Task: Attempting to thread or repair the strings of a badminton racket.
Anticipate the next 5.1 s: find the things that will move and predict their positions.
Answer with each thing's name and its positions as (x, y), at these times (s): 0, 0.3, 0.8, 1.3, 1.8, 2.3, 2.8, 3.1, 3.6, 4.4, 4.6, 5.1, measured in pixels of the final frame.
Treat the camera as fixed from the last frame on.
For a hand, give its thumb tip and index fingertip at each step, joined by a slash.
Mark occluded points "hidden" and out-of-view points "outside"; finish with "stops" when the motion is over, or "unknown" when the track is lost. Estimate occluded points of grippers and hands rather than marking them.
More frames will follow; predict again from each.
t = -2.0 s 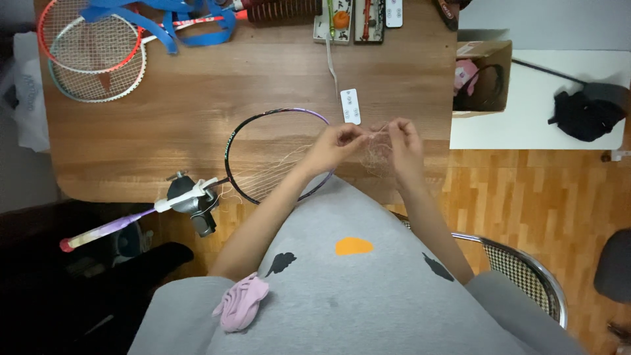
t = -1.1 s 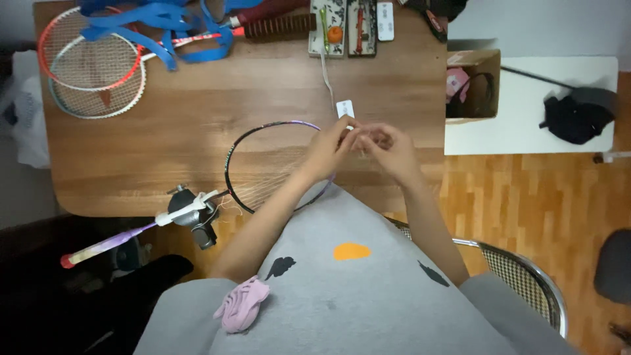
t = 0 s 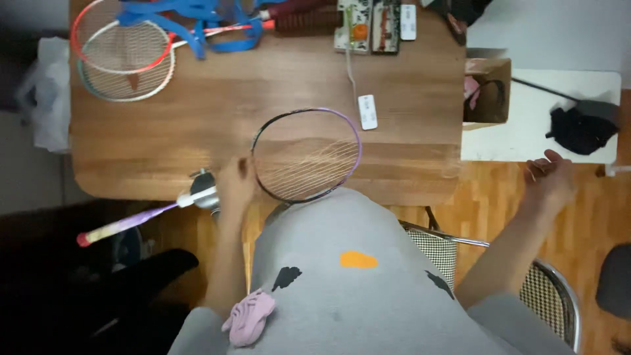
thin pale yellow racket string: (449, 166) (425, 156) (408, 149) (401, 133) (266, 198) (172, 249) (151, 254) (170, 229) (230, 208) (245, 197) (252, 198) (151, 250)
left hand: (253, 159)/(250, 161) (254, 191)/(241, 182) (232, 215)/(232, 204) (190, 251)/(187, 251) (256, 225)/(263, 219) (106, 249)/(109, 245) (62, 302)/(58, 310) (148, 244)/(149, 259) (214, 225)/(225, 225) (252, 243)/(254, 248) (237, 213)/(249, 210) (88, 297)/(95, 303)
right hand: (569, 160)/(548, 155) (408, 177)/(408, 163) (245, 210)/(243, 197) (269, 170)/(261, 170) (243, 278)/(231, 279) (237, 210)/(230, 208) (222, 214)/(213, 198) (228, 235)/(225, 237) (254, 186)/(239, 182) (237, 216)/(239, 226) (232, 276)/(236, 280) (251, 179)/(247, 183)

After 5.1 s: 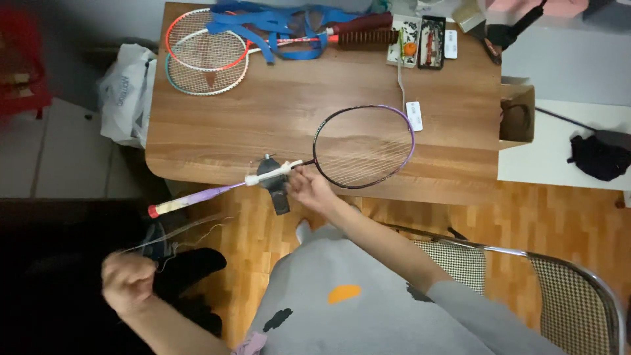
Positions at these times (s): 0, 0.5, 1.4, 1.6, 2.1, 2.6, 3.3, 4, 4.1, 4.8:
thin pale yellow racket string: (202, 225) (282, 199) (305, 182) (303, 183) (269, 199) (269, 202) (296, 210) (311, 186) (327, 184) (430, 129)
left hand: (133, 267)/(138, 275) (273, 202)/(270, 193) (310, 185)/(313, 188) (304, 187)/(308, 189) (246, 215)/(254, 221) (240, 218)/(242, 226) (269, 219)/(271, 228) (301, 191)/(299, 181) (314, 178)/(307, 166) (319, 163)/(320, 163)
right hand: (301, 168)/(297, 171) (267, 242)/(265, 240) (305, 191)/(300, 193) (297, 193)/(294, 197) (252, 241)/(257, 248) (315, 161)/(311, 162) (327, 167)/(325, 177) (332, 173)/(326, 172) (356, 172)/(347, 173) (454, 118)/(449, 120)

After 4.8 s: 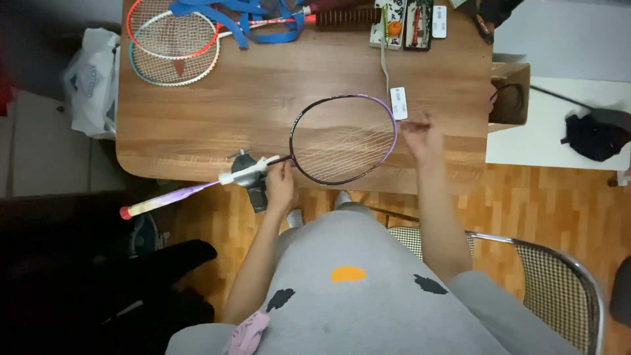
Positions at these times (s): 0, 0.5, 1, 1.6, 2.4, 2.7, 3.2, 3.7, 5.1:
thin pale yellow racket string: (402, 124) (396, 118) (400, 123) (414, 133) (232, 208) (248, 218) (286, 175) (286, 176) (286, 208)
left hand: (288, 163)/(291, 163) (286, 168)/(287, 170) (285, 167)/(287, 165) (281, 170)/(286, 169) (226, 234)/(226, 229) (224, 245)/(221, 244) (279, 160)/(286, 165) (282, 167)/(292, 166) (248, 201)/(246, 203)
right hand: (428, 110)/(423, 113) (398, 117)/(396, 112) (424, 100)/(422, 117) (447, 117)/(439, 127) (271, 176)/(263, 176) (279, 165)/(281, 174) (279, 171)/(276, 177) (281, 177)/(278, 184) (303, 173)/(298, 188)

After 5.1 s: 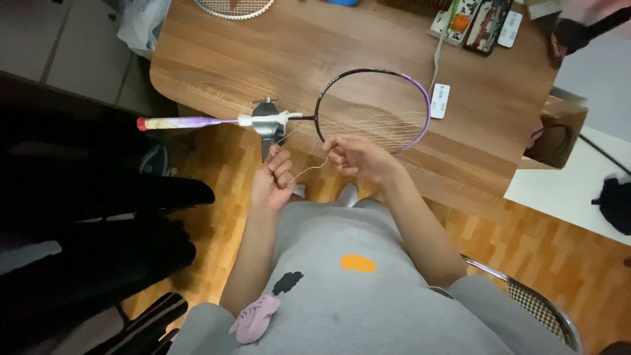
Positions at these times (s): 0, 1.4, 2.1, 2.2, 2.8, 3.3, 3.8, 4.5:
thin pale yellow racket string: (310, 169) (424, 131) (443, 140) (445, 149) (490, 219) (462, 206) (424, 195) (441, 188)
left hand: (275, 151)/(272, 151) (337, 138)/(330, 133) (376, 139)/(373, 129) (405, 154)/(411, 143) (444, 146)/(451, 156) (452, 173)/(446, 179) (409, 259)/(414, 256) (438, 292)/(442, 301)
right hand: (340, 137)/(329, 151) (428, 123)/(433, 119) (465, 140)/(454, 142) (485, 151)/(467, 146) (563, 294)/(544, 295) (492, 248)/(486, 253) (520, 208)/(512, 208) (462, 215)/(432, 214)

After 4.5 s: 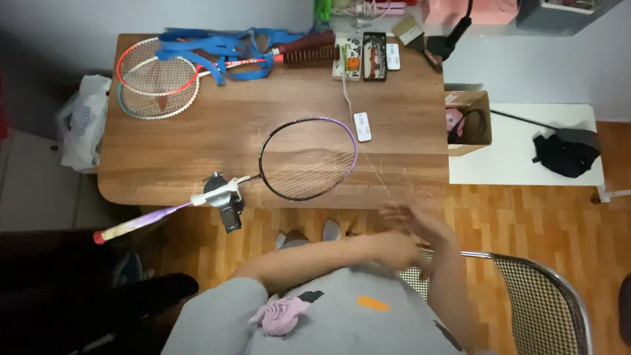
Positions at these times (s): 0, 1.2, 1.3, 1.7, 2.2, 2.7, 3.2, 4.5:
thin pale yellow racket string: (380, 179) (389, 187) (408, 187) (384, 187) (395, 161) (380, 186) (395, 167) (380, 183)
left hand: (414, 273)/(422, 279) (398, 210)/(404, 207) (394, 180)/(400, 178) (408, 240)/(425, 244) (363, 131)/(377, 129) (420, 259)/(428, 268) (385, 148)/(397, 144) (406, 259)/(409, 272)
right hand: (407, 196)/(386, 205) (548, 196)/(541, 207) (584, 216)/(602, 224) (445, 187)/(430, 187) (602, 248)/(594, 243) (411, 178)/(398, 179) (621, 244)/(615, 247) (396, 169)/(374, 184)

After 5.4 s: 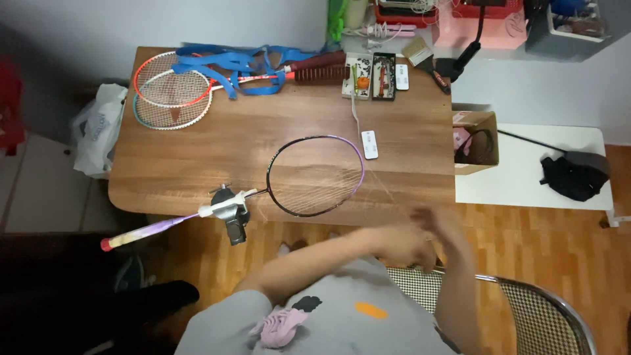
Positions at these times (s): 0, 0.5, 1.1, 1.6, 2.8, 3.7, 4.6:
thin pale yellow racket string: (391, 197) (412, 187) (388, 202) (366, 204) (355, 194) (342, 214) (327, 218)
left hand: (416, 260)/(427, 267) (376, 165)/(389, 162) (396, 253)/(405, 250) (283, 203)/(290, 209) (277, 193)/(280, 194) (287, 212)/(295, 216) (251, 197)/(254, 196)
right hand: (429, 204)/(415, 207) (572, 219)/(562, 222) (405, 204)/(395, 204) (433, 214)/(441, 218) (289, 234)/(298, 240) (268, 216)/(270, 203) (271, 214)/(279, 220)

